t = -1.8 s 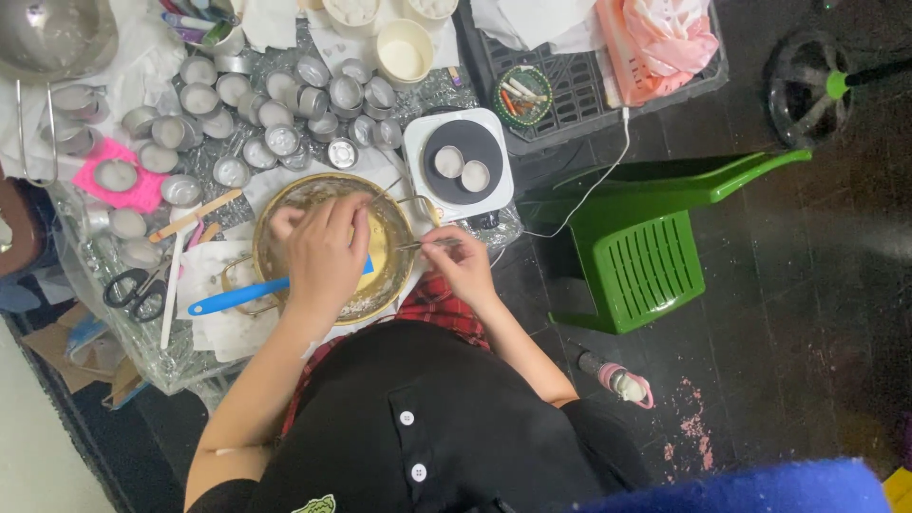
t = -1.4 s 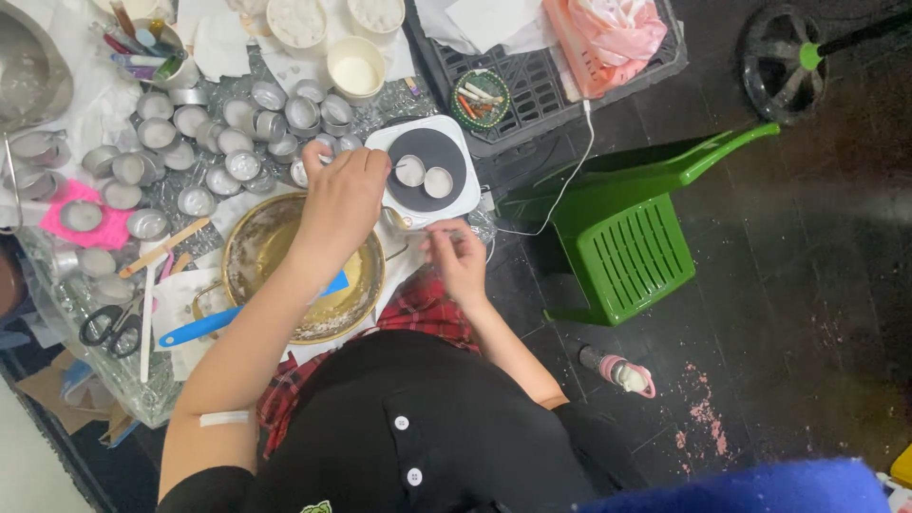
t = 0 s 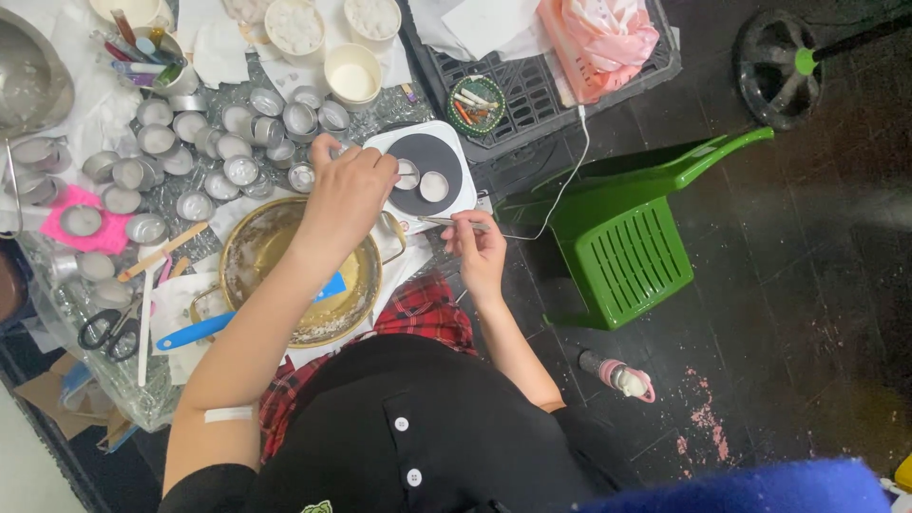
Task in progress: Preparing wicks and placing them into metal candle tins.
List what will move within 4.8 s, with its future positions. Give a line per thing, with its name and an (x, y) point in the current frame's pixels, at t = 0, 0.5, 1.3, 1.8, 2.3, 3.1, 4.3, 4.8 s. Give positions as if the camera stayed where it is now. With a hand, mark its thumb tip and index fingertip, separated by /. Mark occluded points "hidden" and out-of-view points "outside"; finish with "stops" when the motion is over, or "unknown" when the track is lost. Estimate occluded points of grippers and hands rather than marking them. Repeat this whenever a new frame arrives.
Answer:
pink-handled pick tool: (402, 175) (389, 170) (394, 174) (392, 163) (394, 170) (393, 160) (401, 162) (423, 183)
metal tweezers: (445, 219) (447, 221) (448, 221) (448, 222) (448, 222) (449, 222) (450, 224) (477, 202)
left hand: (396, 178)/(387, 179) (403, 181)/(399, 179) (411, 173)/(401, 173) (405, 164)/(395, 168) (404, 171)/(394, 176) (406, 159)/(393, 163) (413, 163)/(402, 167) (435, 187)/(424, 186)
right hand: (461, 221)/(455, 218) (463, 222)/(456, 219) (467, 222)/(459, 218) (466, 222)/(459, 219) (466, 223)/(459, 220) (467, 224)/(459, 219) (466, 224)/(459, 221) (487, 202)/(485, 198)

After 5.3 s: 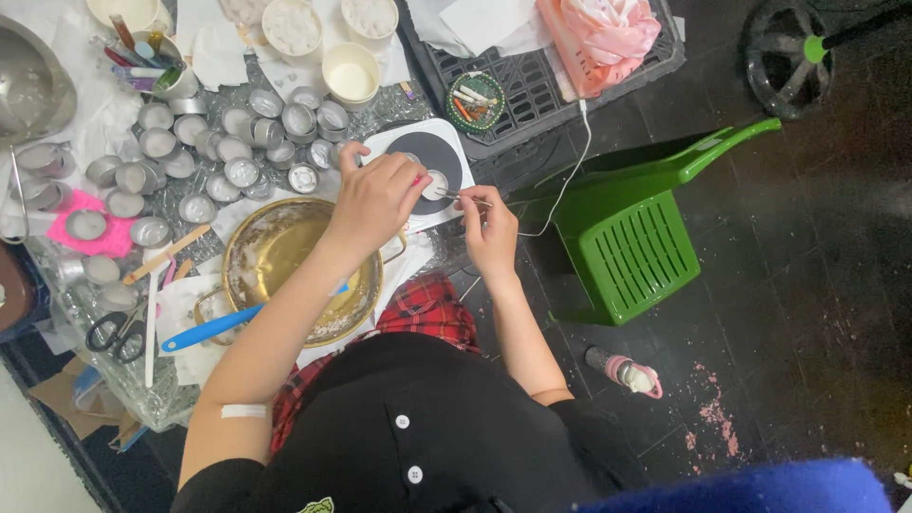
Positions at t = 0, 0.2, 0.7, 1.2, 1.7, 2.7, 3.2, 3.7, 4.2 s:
pink-handled pick tool: (419, 181) (417, 181) (418, 182) (420, 191) (411, 191) (218, 317) (220, 319) (211, 328) (202, 332)
metal tweezers: (465, 198) (461, 198) (461, 196) (459, 195) (456, 186) (456, 181) (460, 180) (463, 182) (470, 174)
left hand: (428, 181)/(418, 184) (428, 180)/(419, 183) (428, 180)/(417, 184) (430, 192)/(421, 194) (423, 194)/(414, 198) (230, 298)/(235, 297) (235, 301)/(245, 304) (224, 306)/(232, 308) (215, 311)/(224, 311)
right hand: (464, 198)/(464, 194) (464, 198)/(463, 196) (460, 195)/(461, 194) (461, 194)/(461, 192) (459, 185)/(459, 183) (453, 185)/(451, 179) (456, 181)/(455, 176) (462, 183)/(460, 176) (468, 179)/(469, 170)

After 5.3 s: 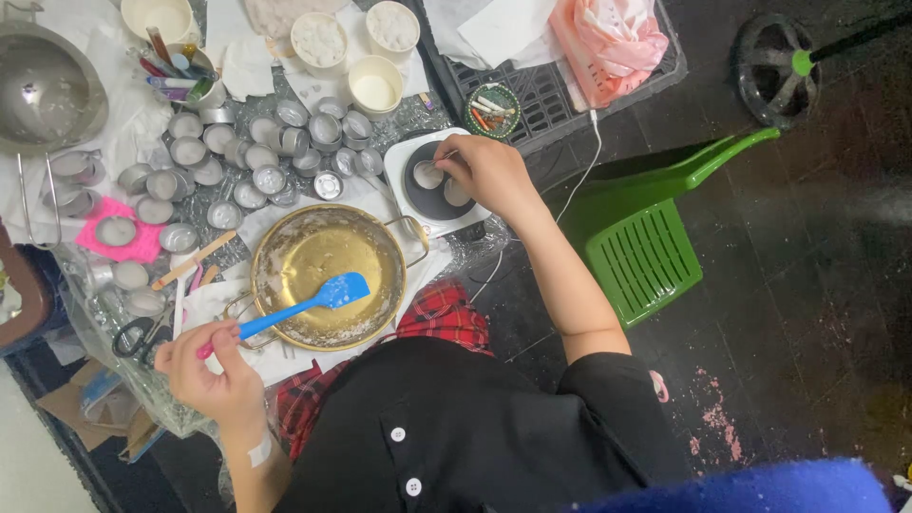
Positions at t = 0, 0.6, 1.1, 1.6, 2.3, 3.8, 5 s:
pink-handled pick tool: (208, 346) (210, 347) (209, 347) (210, 347) (219, 342) (420, 220) (433, 198)
metal tweezers: (449, 157) (455, 158) (465, 161) (449, 150) (484, 179) (484, 196) (483, 199)
left hand: (219, 325)/(230, 331) (221, 325)/(230, 332) (222, 324)/(230, 331) (224, 325)/(232, 331) (231, 322)/(240, 327) (434, 219)/(431, 218) (443, 196)/(438, 199)
right hand: (439, 165)/(442, 157) (447, 163)/(451, 155) (455, 168)/(455, 162) (442, 157)/(445, 151) (478, 184)/(481, 175) (480, 198)/(481, 191) (483, 202)/(483, 193)

